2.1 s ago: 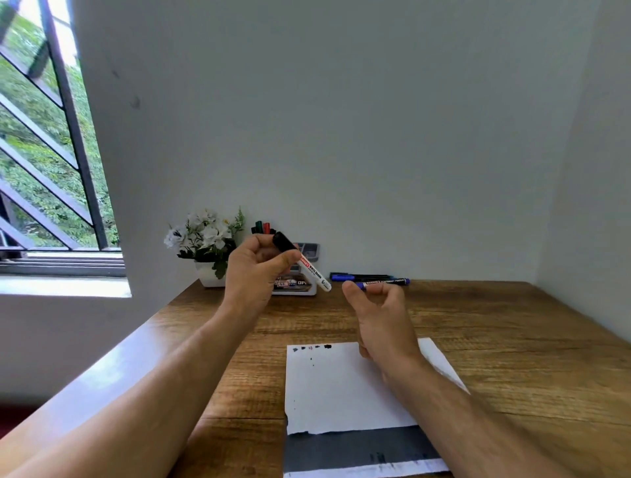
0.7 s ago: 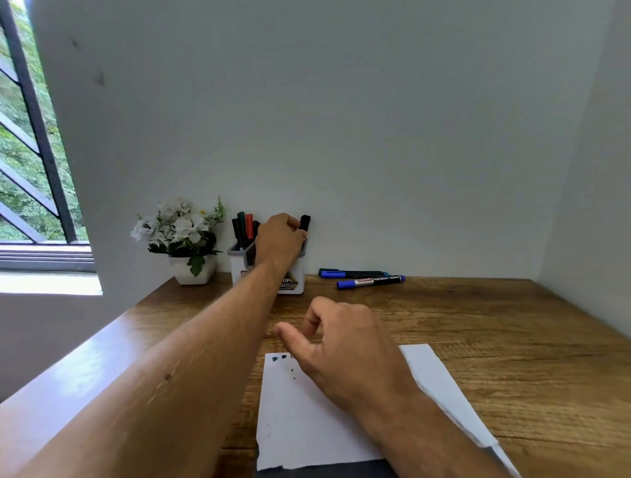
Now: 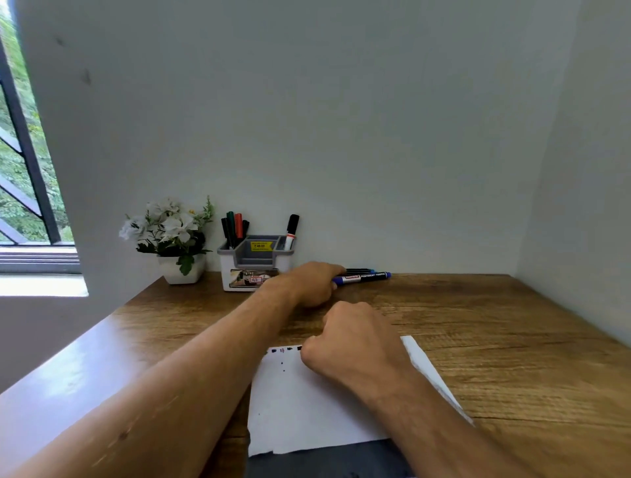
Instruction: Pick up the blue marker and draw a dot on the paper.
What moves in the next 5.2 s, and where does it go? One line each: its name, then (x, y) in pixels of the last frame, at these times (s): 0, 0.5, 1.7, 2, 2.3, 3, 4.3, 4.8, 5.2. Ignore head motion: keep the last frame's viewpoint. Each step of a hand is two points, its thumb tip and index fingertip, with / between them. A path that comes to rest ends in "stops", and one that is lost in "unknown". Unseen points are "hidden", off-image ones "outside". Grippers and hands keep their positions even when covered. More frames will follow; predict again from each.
thick blue marker: (361, 278) (354, 280) (319, 336) (313, 330) (309, 326) (326, 341) (334, 347) stops
left hand: (333, 283)/(345, 268) (334, 281)/(334, 278) (298, 309)/(314, 286) (294, 299)/(310, 279) (291, 299)/(308, 279) (272, 308)/(271, 308) (302, 376)/(281, 329) (302, 371)/(281, 330) (301, 371)/(280, 333)
right hand: (313, 336)/(333, 338) (321, 325)/(338, 332) (313, 324)/(324, 320) (307, 304)/(306, 309) (302, 301)/(300, 321) (329, 325)/(316, 299) (320, 319)/(324, 335) (316, 320)/(320, 334) (320, 319)/(326, 334)

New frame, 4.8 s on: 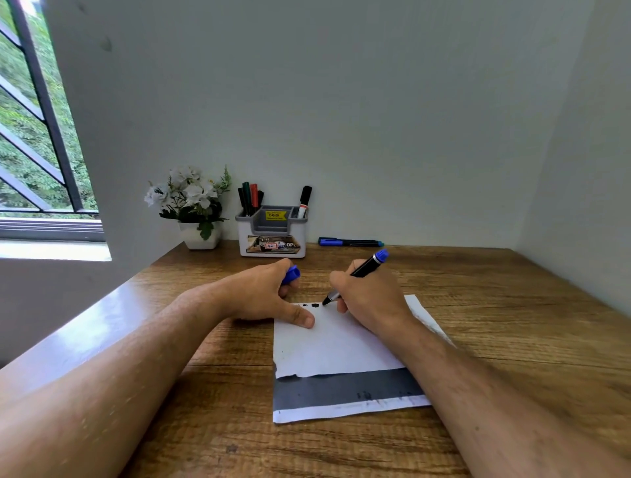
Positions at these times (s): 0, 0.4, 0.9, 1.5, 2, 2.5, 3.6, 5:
thick blue marker: (356, 276) (360, 275) (356, 276) (358, 276) (360, 275) (361, 274) (364, 273) (362, 247)
left hand: (318, 321)/(297, 287) (317, 320)/(297, 289) (317, 320)/(297, 289) (317, 320)/(297, 290) (317, 321)/(297, 290) (317, 321)/(296, 291) (318, 321)/(296, 291) (301, 268)/(308, 254)
right hand: (331, 277)/(335, 289) (335, 276)/(341, 288) (333, 277)/(336, 287) (335, 275)/(338, 287) (336, 274)/(337, 285) (338, 274)/(339, 285) (340, 272)/(341, 282) (354, 239)/(355, 246)

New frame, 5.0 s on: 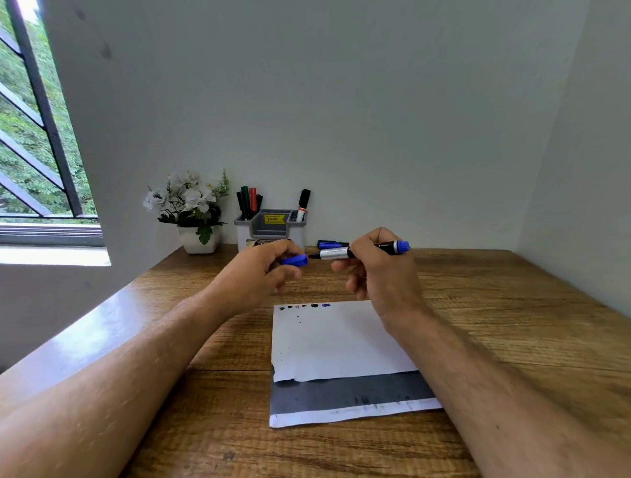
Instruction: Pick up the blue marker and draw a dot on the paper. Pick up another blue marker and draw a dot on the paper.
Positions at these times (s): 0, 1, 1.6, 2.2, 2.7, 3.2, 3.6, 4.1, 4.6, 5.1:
thick blue marker: (360, 250) (332, 267) (335, 264) (322, 250) (294, 212) (295, 176) (304, 198) (303, 205) stops
left hand: (300, 271)/(306, 257) (298, 267)/(308, 268) (301, 261)/(313, 262) (293, 237)/(285, 230) (291, 204)/(285, 196) (294, 163)/(292, 153) (305, 198)/(299, 187) (300, 202)/(301, 201) (337, 241)/(345, 234) (336, 246)/(338, 242)
right hand: (352, 242)/(352, 249) (339, 270)/(340, 263) (346, 271)/(344, 262) (328, 257)/(331, 254) (343, 254)/(357, 243) (332, 268)/(336, 258) (331, 271)/(330, 268) (329, 271)/(327, 270) (336, 281)/(331, 281) (334, 281)/(330, 279)

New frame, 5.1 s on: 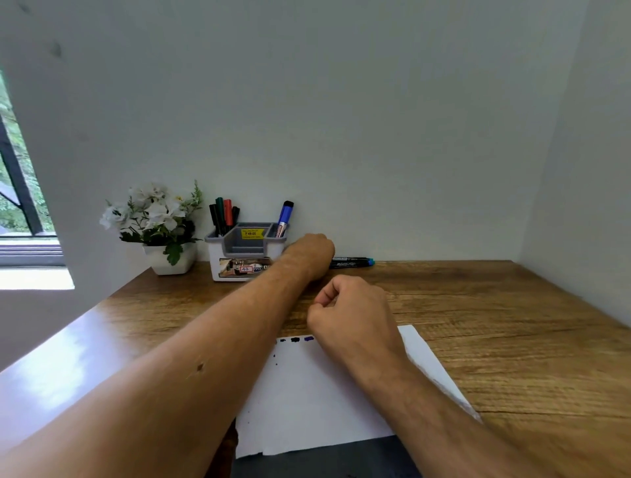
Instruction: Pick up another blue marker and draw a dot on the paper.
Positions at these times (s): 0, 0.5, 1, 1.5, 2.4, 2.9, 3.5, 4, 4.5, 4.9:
thin black marker with blue cap: (341, 262) (343, 267) (332, 309) (340, 313) (318, 322) (315, 329) (326, 337) (355, 327) (358, 338) (356, 337)
left hand: (324, 262)/(327, 257) (331, 269)/(329, 267) (330, 301)/(325, 284) (317, 300)/(315, 299) (294, 287)/(308, 268) (295, 290)/(306, 290) (270, 291)/(273, 308) (302, 367)/(278, 322) stops
right hand: (317, 310)/(313, 308) (320, 310)/(313, 308) (344, 294)/(341, 298) (352, 291)/(348, 292) (310, 290)/(315, 290) (304, 293)/(316, 319) (341, 316)/(319, 290) (332, 284)/(319, 313) (329, 308)/(334, 322) (329, 311)/(334, 320)

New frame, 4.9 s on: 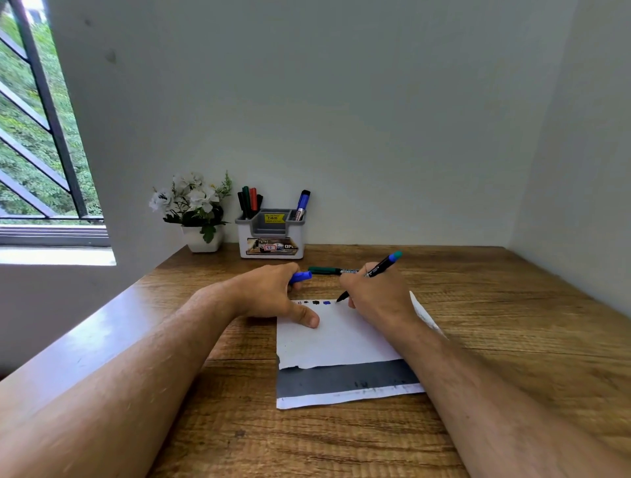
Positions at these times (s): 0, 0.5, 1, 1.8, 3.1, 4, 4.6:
thin black marker with blue cap: (370, 276) (370, 275) (369, 275) (380, 253) (347, 255) (345, 253) (297, 208)
left hand: (322, 320)/(301, 290) (321, 321)/(301, 291) (320, 321)/(300, 290) (308, 266)/(302, 275) (311, 265)/(312, 256) (310, 256)/(313, 244) (283, 194)/(283, 180)
right hand: (343, 278)/(347, 286) (343, 277)/(349, 284) (343, 276)/(347, 286) (352, 254)/(347, 251) (348, 249)/(355, 246) (347, 248)/(357, 247) (346, 237)/(349, 254)

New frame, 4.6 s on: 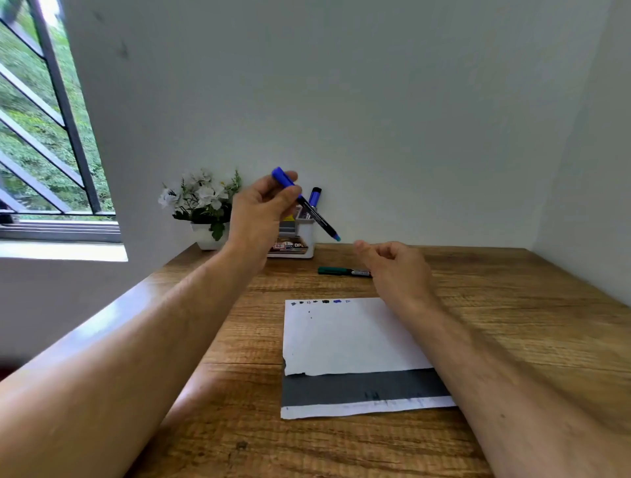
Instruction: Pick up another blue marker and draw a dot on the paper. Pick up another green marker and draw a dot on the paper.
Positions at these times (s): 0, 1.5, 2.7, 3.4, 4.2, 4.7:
thin green marker: (351, 272) (351, 272) (386, 249) (377, 251) (409, 249) (398, 267)
left hand: (292, 191)/(294, 176) (351, 218)/(354, 217) (350, 271)/(352, 272) (358, 255)/(365, 255) (336, 271)/(348, 264) (342, 307)/(324, 285)
right hand: (358, 236)/(362, 255) (359, 249)/(358, 257) (396, 219)/(364, 245) (364, 234)/(360, 251) (405, 239)/(380, 244) (368, 275)/(367, 283)

